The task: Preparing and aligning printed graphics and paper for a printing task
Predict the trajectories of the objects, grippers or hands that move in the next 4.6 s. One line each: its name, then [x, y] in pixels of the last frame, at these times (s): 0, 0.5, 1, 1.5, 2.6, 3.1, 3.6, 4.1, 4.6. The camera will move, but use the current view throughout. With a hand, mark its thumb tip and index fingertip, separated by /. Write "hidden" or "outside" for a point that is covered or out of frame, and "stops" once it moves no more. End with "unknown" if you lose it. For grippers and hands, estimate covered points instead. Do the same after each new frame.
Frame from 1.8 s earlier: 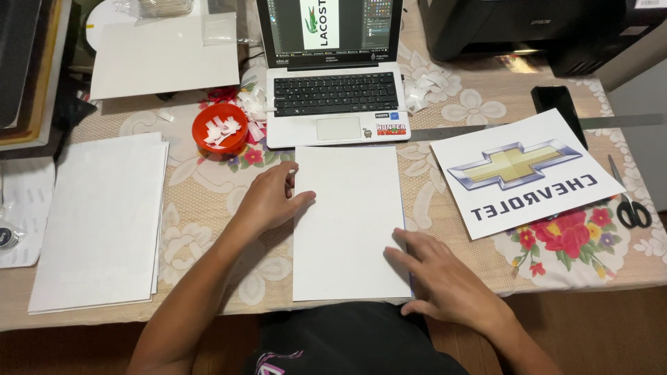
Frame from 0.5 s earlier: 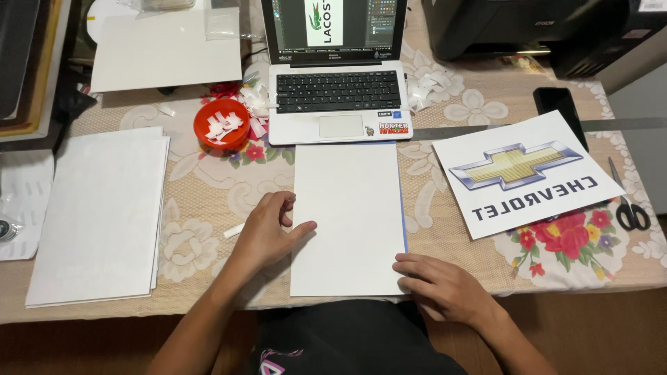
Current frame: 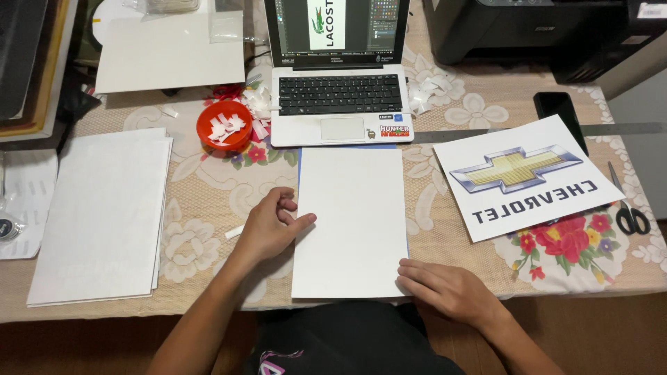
white sheet paired with blue printed sheet: [350, 221] [354, 231] [346, 224] [372, 158] [372, 167] [388, 145] [360, 118] [350, 119] [354, 136]
left hand: [312, 219]/[295, 197] [308, 226]/[298, 213] [298, 210]/[300, 194] [301, 195]/[291, 178] [310, 188]/[299, 180] [354, 179]/[302, 137] [331, 185]/[341, 163] [280, 142]/[293, 131] [256, 134]/[208, 117]
right hand: [418, 284]/[401, 276] [426, 304]/[423, 299] [416, 309]/[431, 224] [419, 174]/[474, 124] [422, 167]/[442, 147] [425, 180]/[448, 177] [339, 219]/[336, 198] [449, 170]/[478, 143] [459, 165]/[483, 147]

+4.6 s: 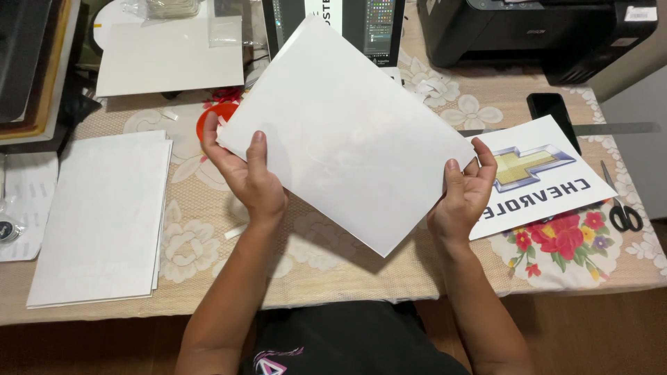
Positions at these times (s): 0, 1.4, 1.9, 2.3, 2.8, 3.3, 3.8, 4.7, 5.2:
white sheet paired with blue printed sheet: [349, 135] [355, 150] [351, 142] [353, 144] [362, 140] [364, 141] [362, 135] [356, 121] [334, 106]
left hand: [253, 133]/[206, 118] [253, 139]/[242, 138] [266, 135]/[246, 122] [296, 149]/[298, 140] [325, 150]/[327, 146] [334, 157]/[337, 157] [335, 158]/[337, 158] [328, 154]/[333, 150] [288, 131]/[291, 128]
right hand: [453, 163]/[476, 145] [459, 176]/[472, 168] [448, 174]/[461, 166] [445, 171]/[463, 167] [434, 176]/[467, 167] [435, 176]/[472, 167] [434, 177]/[477, 164] [430, 177]/[466, 166] [415, 196]/[444, 172]

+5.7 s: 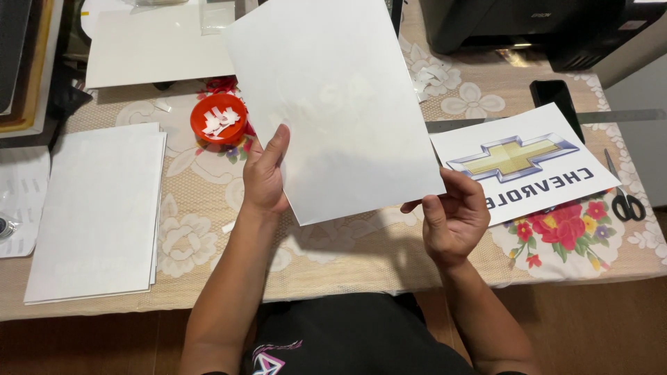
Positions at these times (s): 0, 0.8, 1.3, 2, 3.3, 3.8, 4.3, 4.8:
white sheet paired with blue printed sheet: [339, 102] [377, 95] [412, 85] [415, 91] [348, 174] [362, 182] stops
left hand: [279, 127]/[282, 120] [334, 129]/[337, 123] [352, 204]/[346, 161] [338, 202]/[313, 163] [280, 117]/[262, 88] [298, 123]/[287, 102] [296, 132]/[276, 91] [299, 123]/[285, 90]
right hand: [428, 198]/[444, 175] [422, 112]/[431, 94] [454, 106]/[469, 93] [464, 122]/[481, 105] [395, 192]/[400, 174] [412, 167]/[419, 153] stops

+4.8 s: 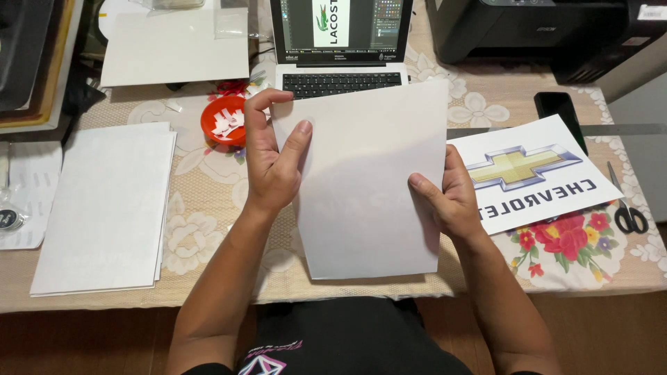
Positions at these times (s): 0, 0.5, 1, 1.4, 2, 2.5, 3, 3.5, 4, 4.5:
white sheet paired with blue printed sheet: [368, 185] [369, 189] [370, 186] [373, 188] [379, 170] [353, 150] [365, 148] [350, 186] stops
left hand: [309, 125]/[296, 92] [310, 120]/[299, 95] [312, 122]/[302, 96] [315, 121]/[306, 100] [328, 147]/[326, 111] [301, 125]/[285, 86] [308, 179]/[296, 133] [312, 207]/[295, 184] [313, 210]/[290, 187] [228, 123]/[224, 118]
right hand: [416, 173]/[424, 154] [422, 160]/[450, 111] [425, 142]/[464, 95] [426, 142]/[466, 94] [443, 116]/[463, 95] [387, 169]/[407, 133] [400, 166]/[422, 135] [386, 203]/[399, 179] [386, 201]/[403, 171] [392, 162]/[406, 136]

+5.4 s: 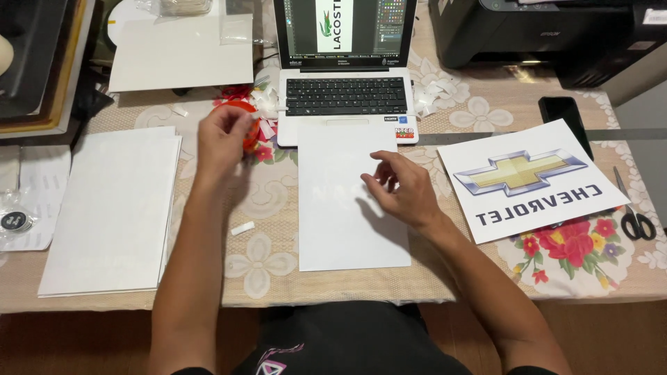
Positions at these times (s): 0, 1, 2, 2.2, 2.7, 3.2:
small strip of adhesive tape: [246, 116] [347, 178] [348, 177] [346, 180] [344, 182] [383, 151]
left hand: [254, 120]/[254, 121] [341, 179]/[347, 178] [345, 185]/[346, 181] [344, 185]/[344, 182] [344, 187]/[344, 187] [271, 115]/[274, 117]
right hand: [365, 175]/[371, 157] [358, 175]/[352, 174] [352, 181]/[350, 168] [348, 183]/[346, 172] [349, 183]/[344, 179] [392, 149]/[390, 146]

